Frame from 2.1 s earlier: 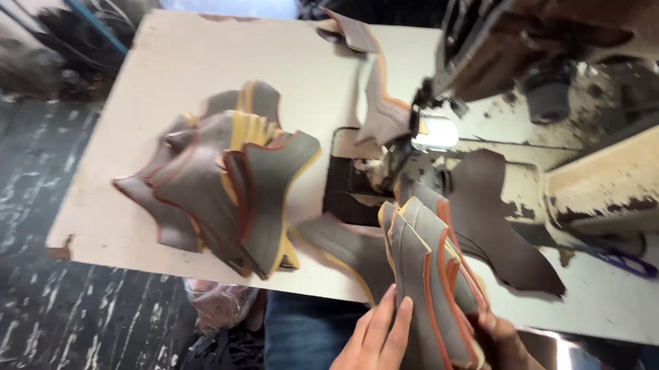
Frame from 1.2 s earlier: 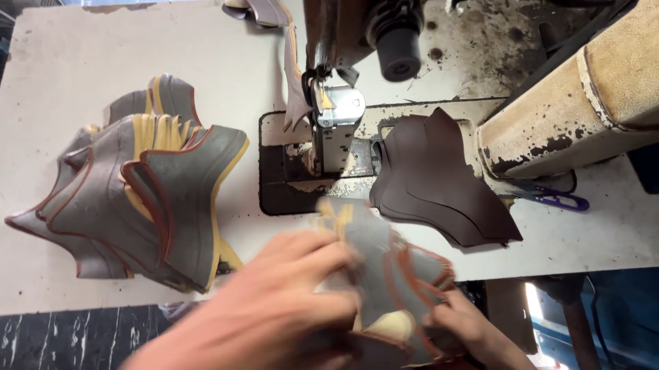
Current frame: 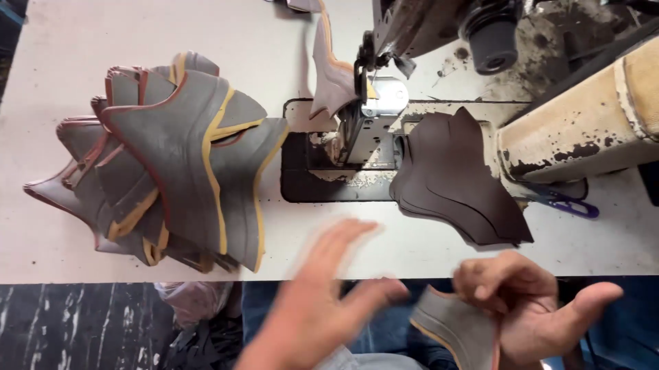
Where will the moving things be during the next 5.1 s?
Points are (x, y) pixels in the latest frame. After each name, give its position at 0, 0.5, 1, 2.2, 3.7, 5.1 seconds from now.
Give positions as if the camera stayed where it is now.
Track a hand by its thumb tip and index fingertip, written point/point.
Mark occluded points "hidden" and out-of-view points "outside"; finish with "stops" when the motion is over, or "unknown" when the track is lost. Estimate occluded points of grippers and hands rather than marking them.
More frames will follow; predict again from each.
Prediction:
grey leather shoe piece with yellow edge: (463, 329) (221, 145) (214, 159) stops
clear plastic bag: (194, 303) (194, 303) (194, 303) (186, 280) (218, 278) (190, 301)
thick stack of grey leather shoe pieces: hidden hidden hidden hidden (200, 273) (390, 269)
left hand: (377, 286)/(362, 232) (169, 187)/(99, 136) (16, 342)/(11, 336) (200, 275)/(201, 265) (205, 269)/(209, 265) unknown
right hand: (614, 292)/(490, 303) (427, 245)/(400, 204) (254, 367)/(251, 361) (137, 268)/(141, 276) (186, 249)/(191, 251) (451, 317)/(430, 284)

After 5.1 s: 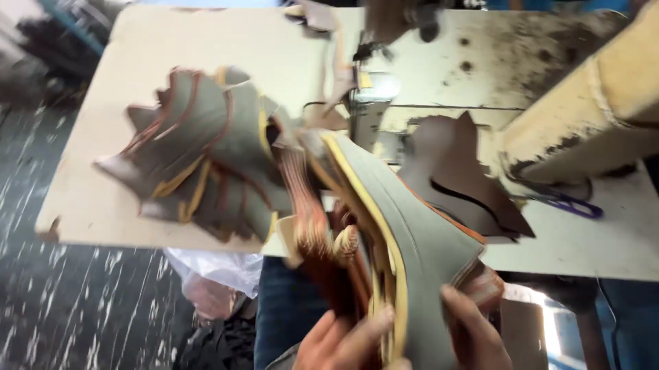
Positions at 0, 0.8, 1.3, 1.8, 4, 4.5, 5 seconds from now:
thick stack of grey leather shoe pieces: (396, 252) (407, 251) (406, 258) (387, 259) hidden (329, 273) (201, 151)
stack of reddish-brown leather pieces: hidden hidden hidden hidden (307, 167) (296, 184) (263, 165)
reddish-brown leather shoe piece: hidden hidden hidden hidden hidden (328, 96) (302, 96)
right hand: (451, 296)/(435, 270) (450, 287)/(434, 277) (448, 300)/(433, 289) (432, 305)/(418, 288) unknown

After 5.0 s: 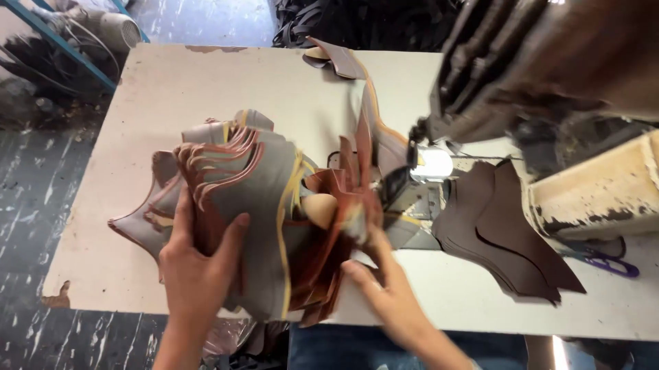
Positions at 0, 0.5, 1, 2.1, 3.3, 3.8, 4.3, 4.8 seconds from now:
thick stack of grey leather shoe pieces: (247, 211) (239, 187) (210, 149) (184, 177) (203, 152) (221, 166) (216, 163) (216, 163)
stack of reddish-brown leather pieces: (329, 242) (285, 249) hidden (286, 202) (304, 216) (334, 220) (406, 262) hidden
reddish-brown leather shoe piece: (362, 164) (331, 168) (344, 154) stops
left hand: (239, 221)/(200, 185) (223, 221)/(171, 175) (241, 169)/(224, 130) (170, 99)/(189, 123) (257, 219)/(245, 176) (250, 197)/(267, 172) (299, 230)/(283, 193) (277, 215)/(236, 177)
right hand: (351, 266)/(359, 227) (303, 266)/(310, 222) (252, 230)/(248, 186) (280, 204)/(306, 172) (312, 222)/(311, 208) (341, 222)/(324, 222) (405, 314)/(401, 271) (396, 233)/(417, 207)

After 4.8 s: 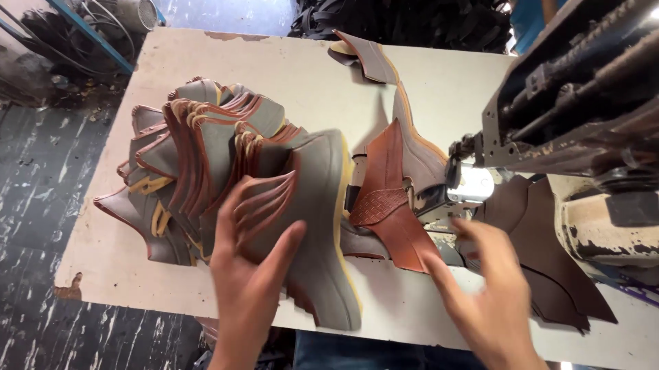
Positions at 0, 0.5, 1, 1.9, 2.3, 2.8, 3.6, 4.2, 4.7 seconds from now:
reddish-brown leather shoe piece: (389, 206) (400, 280) hidden hidden hidden hidden hidden hidden hidden
grey leather shoe piece with yellow edge: (314, 226) (328, 210) (302, 225) (327, 234) (415, 250) (420, 294) (408, 257) (422, 211) (421, 174)
dark brown lining piece: (535, 242) (535, 242) (550, 232) (535, 268) (438, 320) hidden hidden hidden hidden
left hand: (298, 232)/(255, 187) (384, 256)/(349, 215) (310, 241)/(303, 240) (321, 258)/(313, 246) (408, 277)/(406, 276) (444, 253)/(450, 230) (450, 215)/(452, 191) (449, 236)/(447, 175) (445, 197)/(413, 124)
right hand: (425, 258)/(448, 229) (426, 334)/(419, 335) (532, 258)/(550, 236) (559, 273)/(553, 267) (451, 300)/(440, 301) (461, 329)/(453, 310) (425, 298)/(421, 299) (467, 246)/(460, 244) (470, 248)/(460, 243)

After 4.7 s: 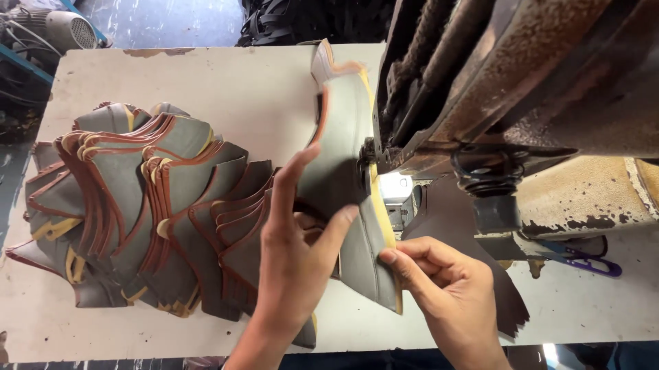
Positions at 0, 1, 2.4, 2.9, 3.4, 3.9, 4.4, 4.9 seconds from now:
grey leather shoe piece with yellow edge: (345, 185) (338, 150) (329, 91) stops
grey leather shoe piece with yellow edge: (252, 252) (252, 252) (263, 307) (109, 262) (325, 281) (342, 302) (343, 281) (338, 248)
dark brown lining piece: (453, 226) (453, 226) (298, 249) (283, 270) (375, 278) hidden hidden hidden
left hand: (352, 214)/(305, 142) (359, 192)/(353, 175) (244, 301)/(225, 281) (153, 327)/(178, 299) (312, 271)/(292, 230) (345, 249)/(360, 213) (352, 218)/(351, 197) (359, 245)/(346, 183)
right hand: (395, 259)/(387, 253) (387, 222)/(371, 221) (309, 264)/(312, 271) (307, 286)/(316, 282) (358, 292)/(360, 299) (374, 329)/(367, 308) (367, 308)/(361, 306) (385, 265)/(377, 267)

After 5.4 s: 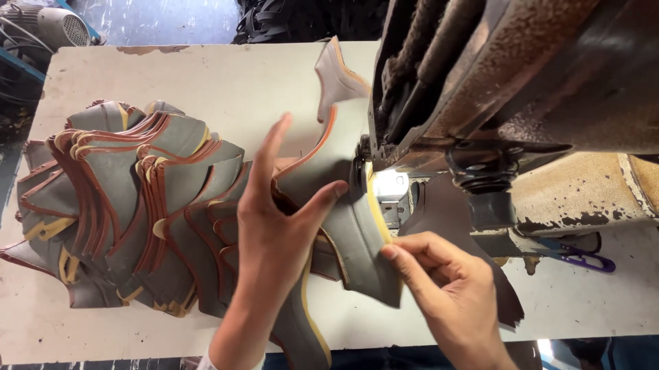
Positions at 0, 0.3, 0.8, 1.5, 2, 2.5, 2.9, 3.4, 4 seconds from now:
grey leather shoe piece with yellow edge: (345, 200) (333, 178) (336, 182) (342, 180) (332, 172) stops
grey leather shoe piece with yellow edge: (288, 298) (288, 298) (288, 298) (288, 298) (288, 298) (285, 278) (335, 265) (346, 296) (340, 276)
dark brown lining piece: (448, 221) (448, 221) (448, 221) (448, 221) (455, 243) (400, 265) (351, 355) (387, 313) hidden
left hand: (343, 195)/(315, 139) (356, 240)/(341, 198) (357, 198)/(348, 184) (357, 197)/(351, 181) (332, 194)/(319, 170) (275, 295)/(258, 284) (329, 285)/(306, 269) (344, 260)/(357, 227) (344, 220)/(348, 195)
right hand: (394, 254)/(390, 249) (377, 260)/(365, 253) (375, 236)/(375, 219) (386, 227)/(378, 232) (471, 233)/(485, 233) (432, 276)/(425, 275) (357, 310)/(348, 309) (378, 335)/(365, 314) (360, 308)/(355, 310)

